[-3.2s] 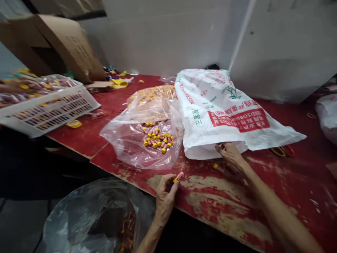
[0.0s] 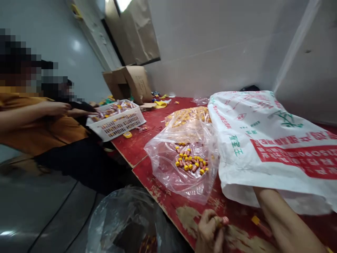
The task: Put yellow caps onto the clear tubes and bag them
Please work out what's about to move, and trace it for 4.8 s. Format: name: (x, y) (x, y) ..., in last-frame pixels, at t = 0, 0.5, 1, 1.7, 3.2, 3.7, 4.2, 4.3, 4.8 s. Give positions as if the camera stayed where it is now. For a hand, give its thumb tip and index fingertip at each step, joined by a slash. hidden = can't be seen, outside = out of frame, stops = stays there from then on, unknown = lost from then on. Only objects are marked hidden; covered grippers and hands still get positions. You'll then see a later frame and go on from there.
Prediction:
yellow cap with pink insert: (223, 221) (224, 220) (226, 219) (244, 240) hidden (253, 224) stops
clear plastic tube: hidden hidden hidden outside hidden (261, 235) stops
yellow cap with pink insert: hidden hidden hidden hidden (192, 177) (205, 215) (222, 225) (232, 231) outside
clear plastic tube: hidden hidden hidden hidden hidden hidden (283, 191) (277, 225) outside

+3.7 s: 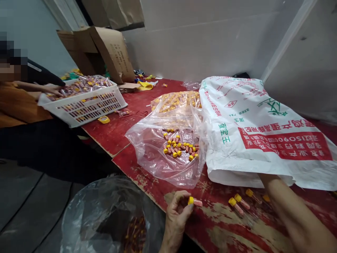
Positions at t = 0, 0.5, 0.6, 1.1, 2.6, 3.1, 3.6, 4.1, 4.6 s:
yellow cap with pink insert: (235, 205) (235, 205) (235, 205) (235, 205) (235, 205) (235, 205) (235, 205) (235, 200) (258, 232)
yellow cap with pink insert: (194, 202) (212, 210) (221, 214) (240, 241) hidden (251, 238) (234, 230) (215, 221) (215, 222)
clear plastic tube: hidden (264, 173) (259, 203) (246, 240) hidden hidden hidden (223, 241) (217, 238)
left hand: (192, 203)/(190, 197) (212, 213)/(204, 201) (220, 218)/(212, 206) (240, 249)/(240, 235) unknown

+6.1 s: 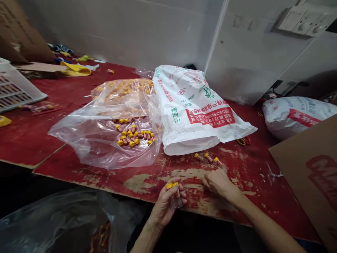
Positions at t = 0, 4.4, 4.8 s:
bunch of yellow-capped tubes: (174, 195) (192, 204) (187, 193)
left hand: (179, 186)/(178, 177) (199, 197)/(192, 191) (191, 188)/(188, 186)
right hand: (206, 178)/(211, 184) (222, 191)/(222, 195) (201, 180)/(198, 178)

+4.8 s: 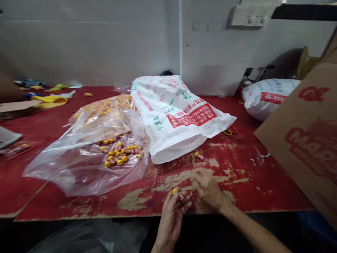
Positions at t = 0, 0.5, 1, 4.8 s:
bunch of yellow-capped tubes: (180, 196) (178, 202) (177, 203) hidden
left hand: (182, 191)/(181, 189) (177, 198)/(178, 192) (179, 192)/(179, 191) (123, 173)/(124, 170)
right hand: (193, 179)/(191, 178) (199, 174)/(201, 177) (199, 176)/(199, 183) unknown

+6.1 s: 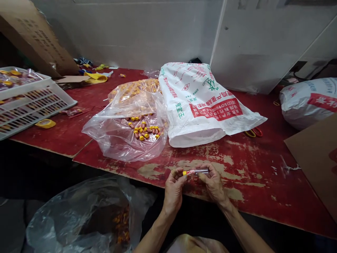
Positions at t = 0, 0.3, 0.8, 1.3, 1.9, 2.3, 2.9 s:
yellow cap with pink insert: (187, 173) (190, 177) (198, 166) (204, 157) hidden hidden (204, 156)
clear plastic tube: (201, 171) (198, 178) (204, 167) (209, 159) hidden hidden (209, 159)
yellow cap with pink insert: hidden hidden hidden hidden (147, 139) (173, 159) (184, 169)
clear plastic tube: hidden hidden hidden hidden hidden (190, 157) (192, 169)
left hand: (188, 175)/(183, 170) (190, 178)/(190, 173) (184, 175)/(188, 169) (150, 141)/(154, 139) (151, 139)/(151, 136) (173, 162)/(172, 158) (183, 170)/(183, 165)
right hand: (198, 174)/(201, 170) (191, 177)/(192, 179) (198, 171)/(198, 174) (207, 158)/(205, 156) (201, 140)/(198, 136) (192, 161)/(190, 155) (191, 171)/(189, 167)

